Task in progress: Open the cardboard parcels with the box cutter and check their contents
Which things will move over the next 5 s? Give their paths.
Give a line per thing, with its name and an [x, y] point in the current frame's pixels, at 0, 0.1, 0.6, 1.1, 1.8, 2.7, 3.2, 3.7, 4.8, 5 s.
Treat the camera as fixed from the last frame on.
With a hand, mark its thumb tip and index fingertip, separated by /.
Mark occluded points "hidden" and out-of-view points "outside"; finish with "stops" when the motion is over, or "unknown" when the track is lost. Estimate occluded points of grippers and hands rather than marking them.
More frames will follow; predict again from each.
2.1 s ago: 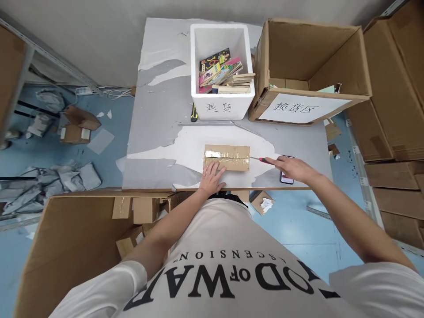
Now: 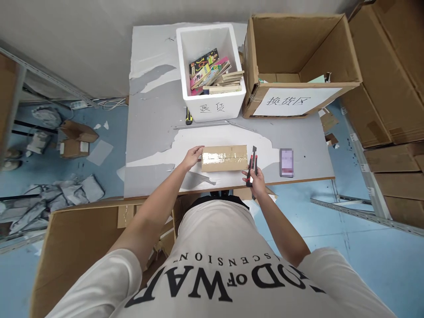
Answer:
small taped cardboard parcel: [225, 158] [224, 158] [223, 153] [221, 156] [222, 155] [222, 151] [221, 152] [221, 154] [217, 155] [217, 155]
red and black box cutter: [252, 166] [251, 167] [239, 130] [235, 133] [244, 169] [250, 150] [251, 160] [252, 172] [250, 169] [249, 168]
left hand: [204, 147]/[204, 146] [204, 148]/[205, 147] [208, 173]/[208, 172] [212, 176]/[208, 172] [209, 139]/[208, 136] [212, 163]/[205, 141] [218, 169]/[215, 141] [218, 169]/[215, 142] [221, 182]/[217, 161] [221, 183]/[217, 162]
right hand: [251, 168]/[251, 167] [250, 168]/[250, 167] [238, 131]/[241, 130] [236, 135]/[238, 133] [246, 172]/[246, 170] [251, 154]/[251, 150] [252, 166]/[254, 155] [256, 179]/[253, 168] [230, 154]/[231, 140] [217, 154]/[213, 144]

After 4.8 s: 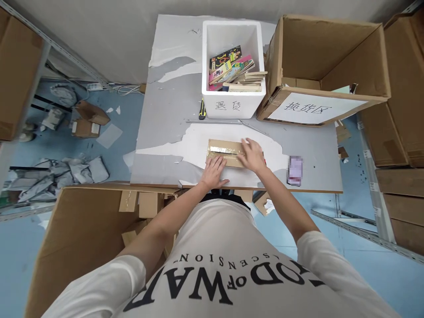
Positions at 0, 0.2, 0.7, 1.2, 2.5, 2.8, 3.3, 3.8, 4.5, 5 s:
left hand: [228, 181]/[226, 160] [227, 182]/[226, 161] [227, 183]/[226, 161] [220, 174]/[221, 155] [210, 167]/[213, 145] [210, 165]/[212, 144] [207, 163]/[211, 144] [211, 157]/[217, 149] [220, 170]/[207, 143] [220, 169]/[207, 142]
right hand: [241, 155]/[243, 140] [227, 153]/[225, 143] [230, 137]/[231, 138] [237, 134]/[234, 130] [216, 161]/[223, 155] [205, 154]/[209, 153] [220, 175]/[213, 166] [237, 168]/[227, 166] [237, 171]/[253, 154] [244, 158]/[243, 149]

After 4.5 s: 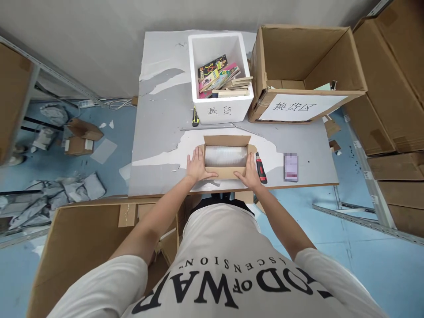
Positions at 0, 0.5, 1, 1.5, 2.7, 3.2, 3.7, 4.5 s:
small taped cardboard parcel: [226, 158] [226, 157] [228, 156] [221, 150] [218, 148] stops
white foam wrapping sheet: [226, 156] [221, 155] [215, 154] hidden [228, 146] [196, 120] [170, 146] [177, 164]
small teal and white book: hidden hidden hidden hidden [222, 140] [235, 132] [243, 145] [242, 164]
left hand: [218, 173]/[202, 148] [217, 172]/[202, 147] [223, 174]/[213, 157] [222, 162]/[214, 152] [210, 144]/[213, 142] [176, 119]/[180, 126] [161, 155]/[155, 157] [224, 169]/[226, 167]
right hand: [234, 172]/[249, 154] [239, 159]/[238, 151] [231, 151]/[228, 149] unknown

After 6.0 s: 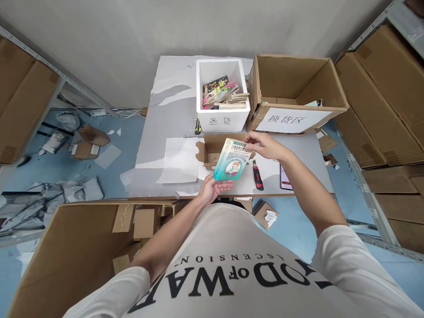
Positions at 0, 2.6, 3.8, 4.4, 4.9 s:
small taped cardboard parcel: [215, 151] [226, 152] [225, 165] [224, 168] [222, 167]
red and black box cutter: [257, 175] [257, 175] [257, 175] [234, 165] [217, 157]
white foam wrapping sheet: [181, 160] [193, 159] [197, 176] [191, 168] [189, 165]
small teal and white book: [233, 161] [215, 96] stops
left hand: [223, 176]/[226, 177] [211, 179]/[202, 169] [212, 179]/[206, 173] [208, 172]/[205, 175] [209, 172]/[205, 172]
right hand: [242, 149]/[243, 147] [244, 168]/[244, 164] [244, 174]/[246, 176] unknown

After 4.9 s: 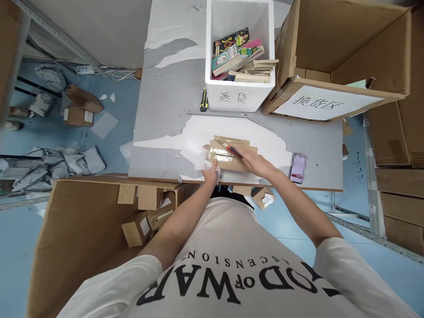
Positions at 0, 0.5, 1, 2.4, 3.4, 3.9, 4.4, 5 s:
small taped cardboard parcel: [230, 155] [231, 154] [231, 154] hidden [250, 164] [307, 259] hidden hidden
red and black box cutter: [232, 151] [226, 157] [229, 155] [267, 159] [268, 161] stops
white foam wrapping sheet: [195, 154] [194, 153] [196, 154] hidden [205, 169] hidden hidden [268, 215]
right hand: [245, 160]/[238, 148] [238, 162]/[223, 155] [241, 162]/[225, 155] [266, 172]/[271, 162] [266, 192]/[266, 179] [299, 279]/[302, 273] [273, 251]/[284, 246] [288, 176]/[295, 172]

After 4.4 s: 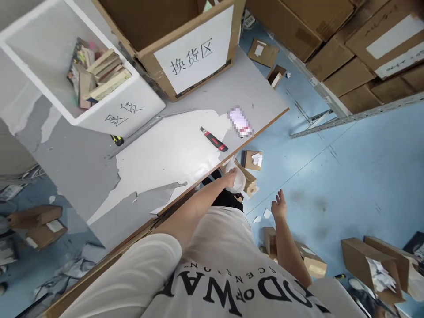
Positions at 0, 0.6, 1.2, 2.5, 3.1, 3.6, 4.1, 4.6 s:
plain cardboard parcel: [157, 242] [157, 242] [157, 242] [157, 242] [157, 242] [157, 243] [155, 247] outside
right hand: [272, 201]/[280, 189] [236, 135]/[240, 126] [197, 142]/[197, 125] [109, 309]/[91, 301] [126, 274]/[119, 265] [147, 240]/[147, 232] [149, 242]/[148, 234] [135, 316]/[113, 303]

